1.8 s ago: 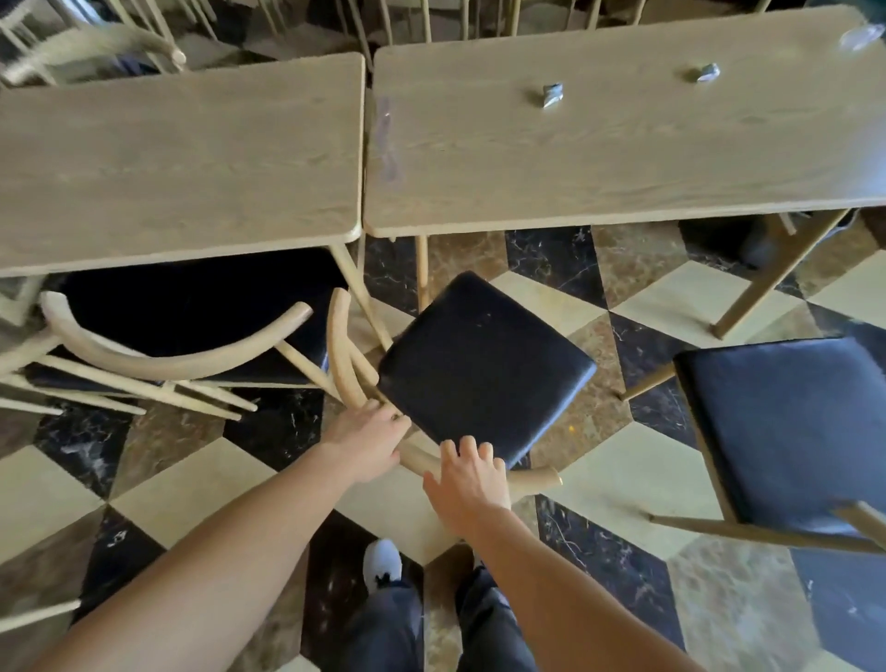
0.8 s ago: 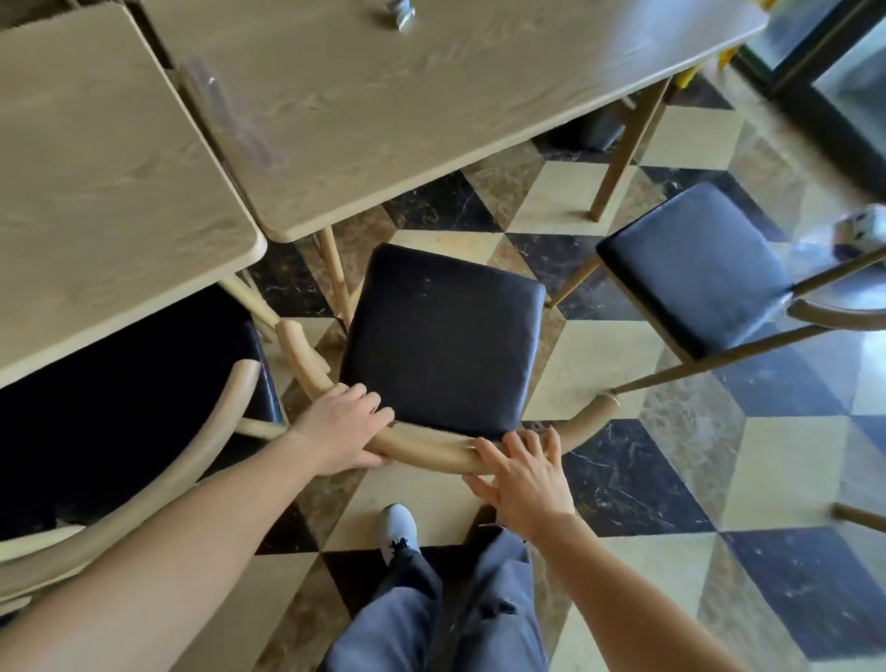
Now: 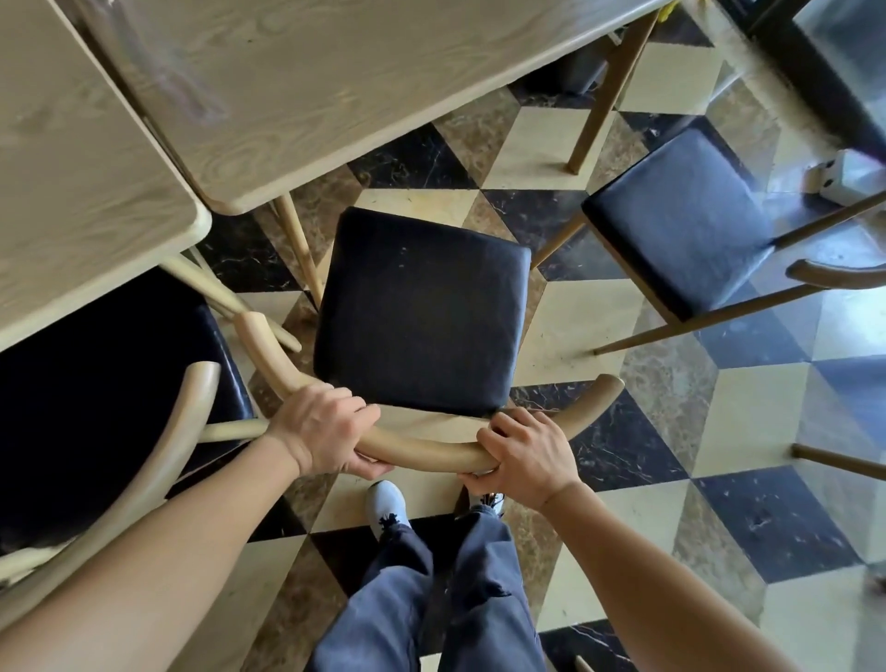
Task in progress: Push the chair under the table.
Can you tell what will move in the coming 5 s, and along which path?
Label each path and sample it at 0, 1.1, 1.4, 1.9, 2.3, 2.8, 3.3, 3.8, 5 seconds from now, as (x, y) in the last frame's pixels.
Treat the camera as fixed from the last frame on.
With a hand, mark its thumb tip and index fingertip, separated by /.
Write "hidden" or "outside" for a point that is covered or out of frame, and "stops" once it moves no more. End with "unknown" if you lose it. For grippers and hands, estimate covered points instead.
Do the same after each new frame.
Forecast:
wooden chair with black seat: (422, 321) (454, 275) (463, 254) (464, 236) (445, 213) (433, 203) (445, 204) (443, 204) (428, 191)
left hand: (392, 461)/(354, 428) (440, 398)/(402, 373) (462, 371)/(427, 351) (495, 338)/(449, 328) (504, 291)/(465, 283) (490, 237)/(452, 235) (499, 229)/(464, 226) (501, 225)/(462, 226) (677, 252)/(657, 258)
right hand: (465, 463)/(497, 451) (509, 398)/(541, 381) (531, 369)/(559, 344) (557, 318)/(573, 296) (559, 268)/(566, 243) (539, 223)/(550, 194) (551, 196)/(554, 180) (555, 188)/(550, 179) (730, 244)/(710, 235)

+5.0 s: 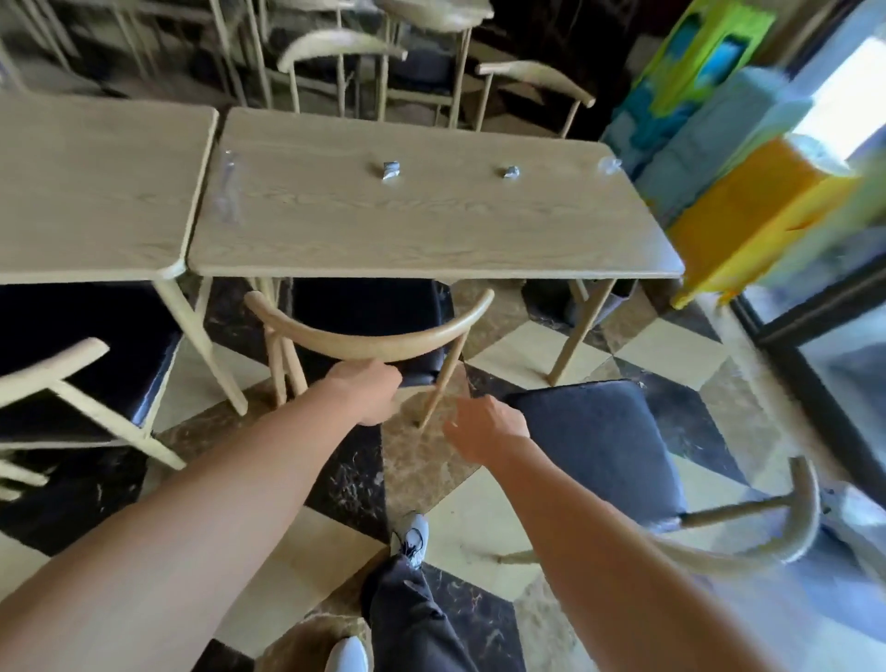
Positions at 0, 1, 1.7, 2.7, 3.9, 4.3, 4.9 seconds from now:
wooden chair with black seat: (609, 457) (589, 452) (577, 462) (563, 437) (527, 377) (529, 364) (531, 360)
left hand: (394, 396)/(382, 395) (688, 557)/(676, 555) (718, 580)/(679, 549) (666, 513)/(627, 497) (587, 408)/(556, 394) (585, 381)/(556, 372) (571, 354)/(545, 348)
right hand: (452, 416)/(457, 410) (758, 561)/(760, 555) (751, 573)/(740, 553) (695, 520)/(709, 507) (614, 415)/(632, 402) (608, 385)/(624, 379) (595, 364)/(615, 353)

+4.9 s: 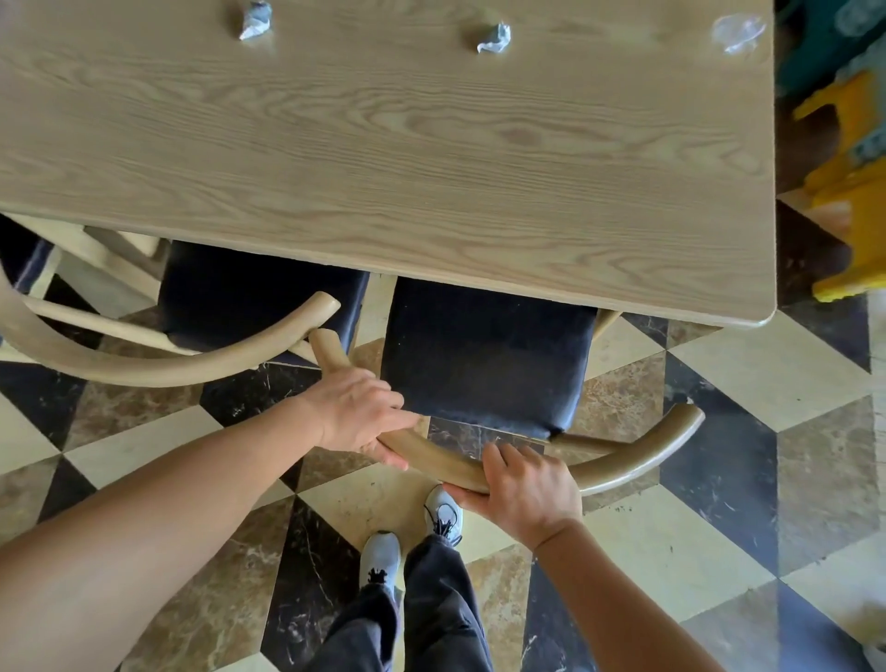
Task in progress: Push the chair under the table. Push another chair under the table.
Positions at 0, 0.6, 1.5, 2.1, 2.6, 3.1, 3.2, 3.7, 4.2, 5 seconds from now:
wooden chair with black seat: (485, 363) (493, 352) (498, 335) (489, 325) (489, 325) (489, 325) (489, 325) hidden hidden hidden
left hand: (408, 461)/(403, 417) (439, 434)/(423, 398) (433, 447)/(415, 442) (427, 551)/(408, 538) (846, 601)/(806, 576) outside outside outside outside outside
right hand: (447, 488)/(500, 475) (479, 455)/(528, 445) (523, 463)/(539, 436) (580, 589)/(586, 575) outside outside outside outside outside outside

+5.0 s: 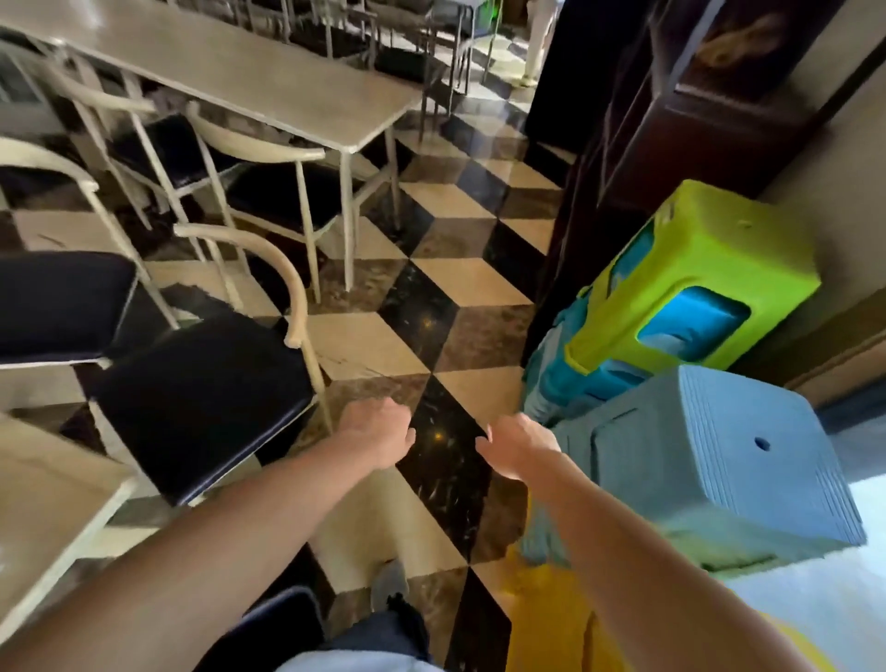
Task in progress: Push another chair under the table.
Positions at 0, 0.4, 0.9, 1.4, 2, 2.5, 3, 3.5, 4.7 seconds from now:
wooden chair with black seat: (205, 391) (205, 391) (205, 391) (205, 391) (224, 376) (220, 376) (191, 380) (134, 405) (75, 423)
left hand: (416, 424)/(395, 424) (381, 313)/(365, 323) (338, 248)/(331, 259) (278, 248)/(274, 257) (290, 273)/(288, 296) (287, 261)/(293, 292) (259, 261)/(262, 297) (194, 280)/(200, 317) (100, 320)/(102, 340)
right hand: (480, 431)/(492, 433) (432, 319)/(437, 323) (378, 222)/(379, 228) (295, 219)/(290, 219) (258, 230)/(244, 235) (271, 248)/(254, 257) (239, 251)/(224, 260) (177, 271)/(162, 282) (60, 298)/(46, 312)

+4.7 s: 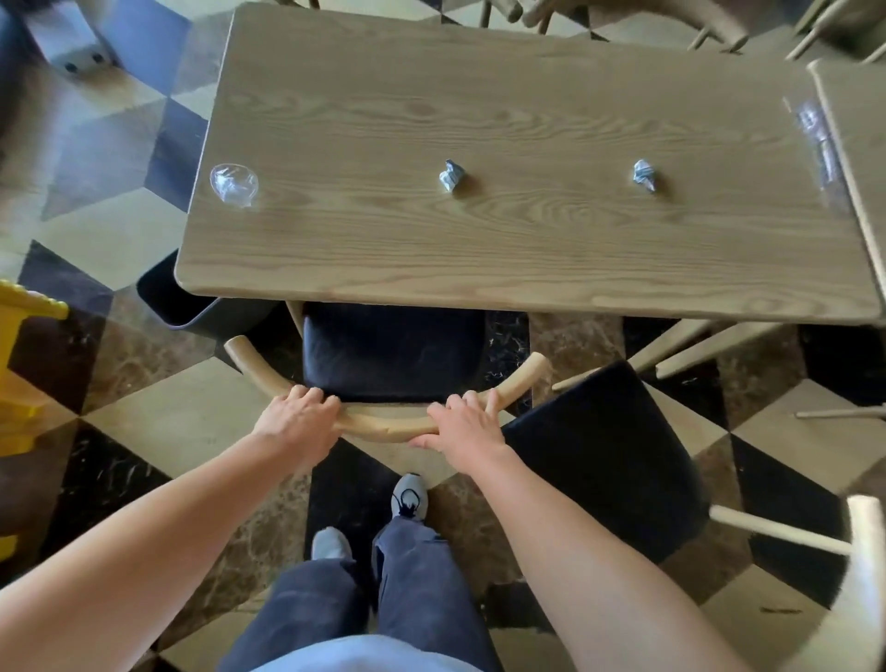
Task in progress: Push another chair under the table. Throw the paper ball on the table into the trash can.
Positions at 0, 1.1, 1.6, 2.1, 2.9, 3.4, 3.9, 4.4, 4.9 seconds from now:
wooden chair with black seat: (395, 355) (415, 357) stops
wooden chair with black seat: (616, 464) (616, 464) (594, 480) (601, 463) (599, 391) (605, 380) (615, 369) (626, 368) (616, 375)
left hand: (343, 426)/(336, 407) (696, 669)/(674, 640) outside outside/(681, 642) (587, 491)/(597, 475) (617, 445)/(604, 418) (662, 416)/(615, 389) (637, 405)/(619, 385) (544, 240)/(534, 241)
right hand: (414, 434)/(434, 418) outside outside/(811, 658) outside/(798, 638) (703, 533)/(715, 504) (699, 473)/(710, 453) (715, 433)/(720, 424) (732, 434)/(730, 422) (666, 234)/(663, 234)

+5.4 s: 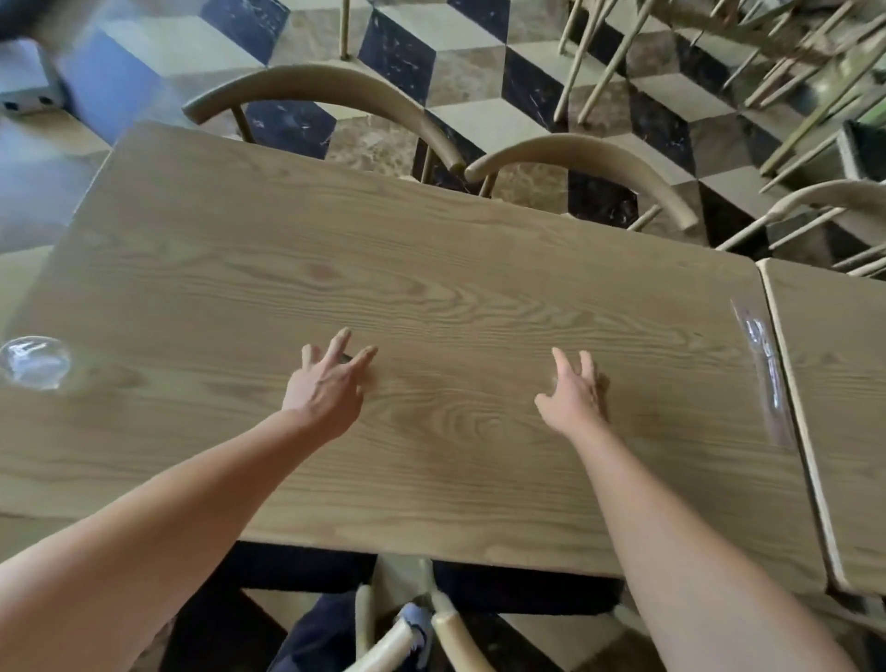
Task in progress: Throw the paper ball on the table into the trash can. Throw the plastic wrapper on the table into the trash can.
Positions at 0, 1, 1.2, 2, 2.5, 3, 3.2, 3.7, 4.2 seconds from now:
crumpled paper ball: (490, 421) (232, 540) (33, 571) outside outside outside hidden hidden hidden
crumpled paper ball: (342, 360) hidden hidden outside outside outside hidden hidden hidden
left hand: (354, 387)/(372, 347) outside/(36, 630) outside outside outside outside outside outside outside
right hand: (542, 395)/(558, 354) (252, 530)/(231, 528) (55, 570)/(36, 539) outside outside outside outside outside outside

